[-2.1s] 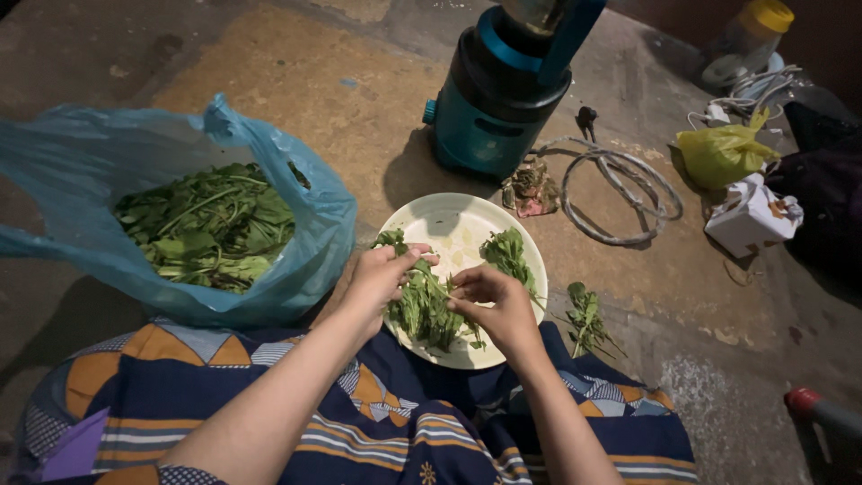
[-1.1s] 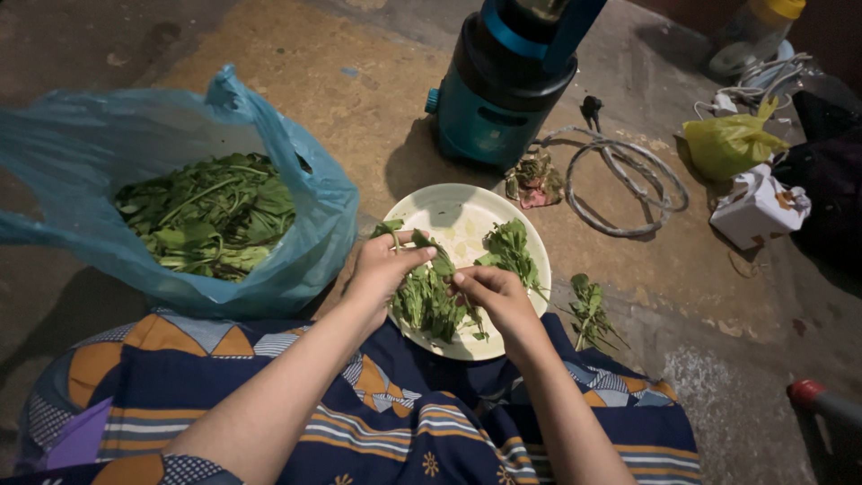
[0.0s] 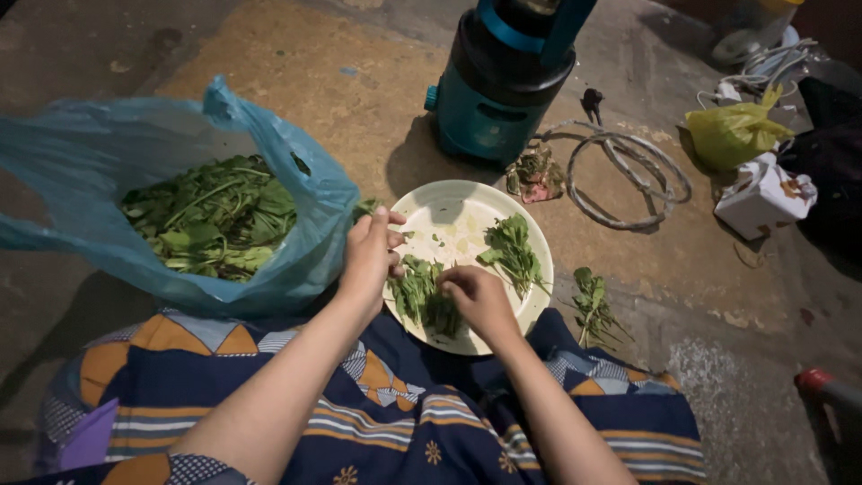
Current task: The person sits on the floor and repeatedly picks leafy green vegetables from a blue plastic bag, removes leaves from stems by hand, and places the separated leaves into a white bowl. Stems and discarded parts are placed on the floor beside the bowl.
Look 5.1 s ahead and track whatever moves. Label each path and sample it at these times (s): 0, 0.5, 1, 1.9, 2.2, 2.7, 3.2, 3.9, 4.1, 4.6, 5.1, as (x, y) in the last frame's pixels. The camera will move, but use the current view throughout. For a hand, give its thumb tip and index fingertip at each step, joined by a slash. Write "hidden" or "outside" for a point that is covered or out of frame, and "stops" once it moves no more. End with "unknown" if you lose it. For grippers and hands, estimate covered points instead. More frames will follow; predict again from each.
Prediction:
bunch of leafy greens: (423, 292) (427, 289) (432, 285) (440, 278) (440, 281) (443, 283) (438, 286) (435, 290) (435, 288) (441, 284) (442, 279)
left hand: (379, 211)/(400, 225) (393, 215)/(408, 227) (421, 242)/(417, 243) (438, 257)/(434, 247) (436, 257)/(435, 257) (435, 250)/(430, 261) (434, 255)/(419, 241) (432, 250)/(419, 236) (430, 249)/(417, 237) (446, 251)/(431, 240) (433, 247)/(426, 235)
right hand: (445, 285)/(440, 281) (442, 282)/(446, 278) (458, 274)/(455, 282) (470, 265)/(466, 263) (471, 263)/(469, 261) (469, 264)/(470, 261) (469, 265)/(469, 259) (450, 285)/(460, 250) (459, 266)/(459, 255) (472, 253)/(470, 262) (477, 251)/(468, 262)

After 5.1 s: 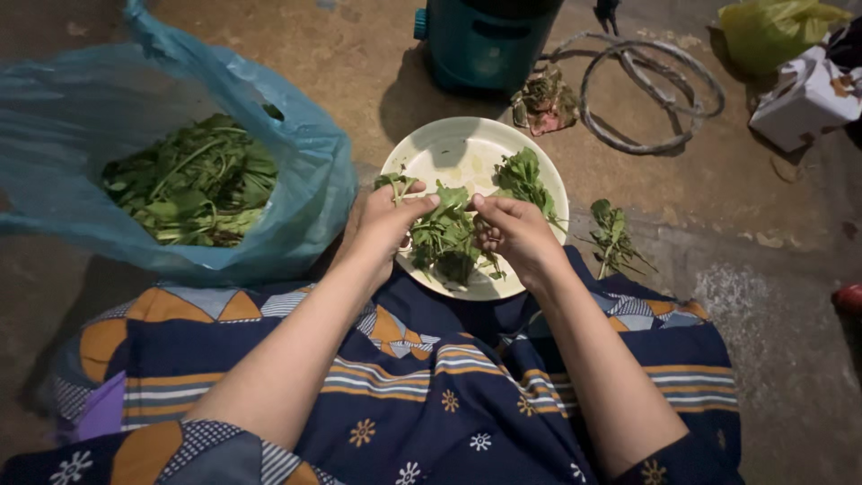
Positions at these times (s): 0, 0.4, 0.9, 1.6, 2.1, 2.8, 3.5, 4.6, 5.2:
left hand: (432, 201)/(424, 189) (439, 210)/(429, 194) (444, 223)/(432, 195) (439, 216)/(428, 197) (438, 216)/(428, 199) (445, 215)/(451, 223) (439, 210)/(444, 222) stops
right hand: (480, 201)/(471, 215) (487, 199)/(476, 196) (478, 211)/(471, 192) (476, 215)/(471, 211) (476, 216)/(473, 213) (474, 215)/(468, 213) (475, 217)/(471, 217) (464, 230)/(467, 203) (468, 228)/(470, 205)

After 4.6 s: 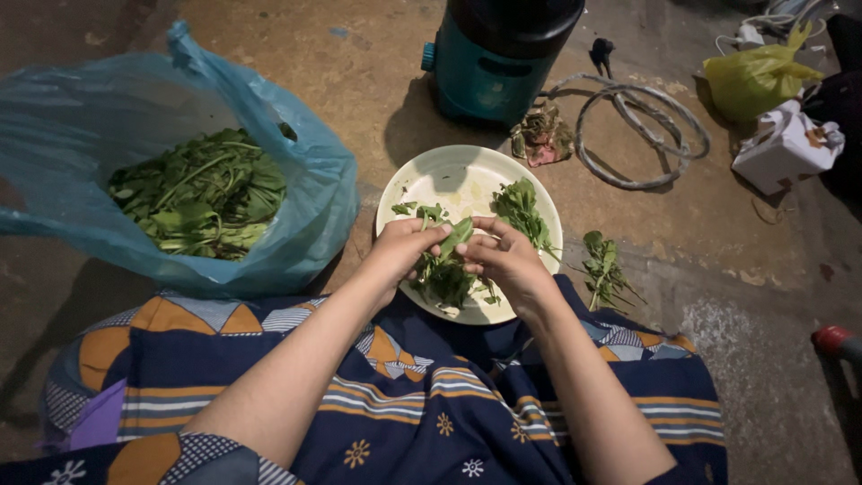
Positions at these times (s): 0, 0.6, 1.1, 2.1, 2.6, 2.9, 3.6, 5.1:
left hand: (446, 229)/(445, 243) (441, 227)/(446, 239) (438, 222)/(444, 233) (440, 224)/(442, 236) (449, 226)/(449, 241) (430, 197)/(460, 245) (465, 230)/(456, 251) (456, 237)/(454, 240)
right hand: (465, 248)/(468, 222) (469, 247)/(471, 224) (472, 250)/(473, 224) (490, 241)/(499, 217) (484, 239)/(489, 209) (452, 253)/(453, 223) (515, 215)/(519, 202) (465, 251)/(460, 247)

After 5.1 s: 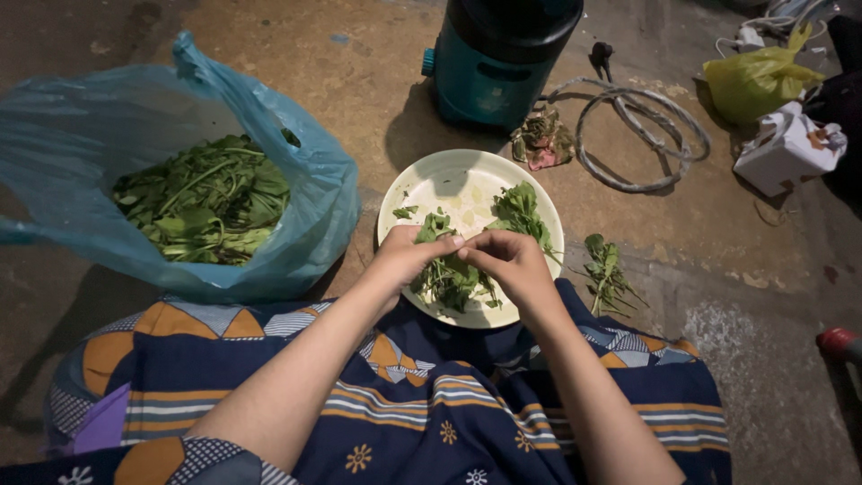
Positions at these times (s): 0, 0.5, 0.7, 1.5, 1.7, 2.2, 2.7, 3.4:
left hand: (458, 242)/(456, 245) (452, 240)/(458, 243) (453, 240)/(453, 248) (439, 227)/(443, 230) (443, 225)/(446, 233) (457, 246)/(451, 235) (455, 244)/(457, 244) (463, 240)/(455, 240)
right hand: (467, 255)/(461, 251) (462, 251)/(462, 250) (460, 255)/(465, 248) (468, 245)/(463, 243) (472, 242)/(466, 243) (475, 241)/(470, 243) (473, 239)/(466, 243) (483, 233)/(477, 234)

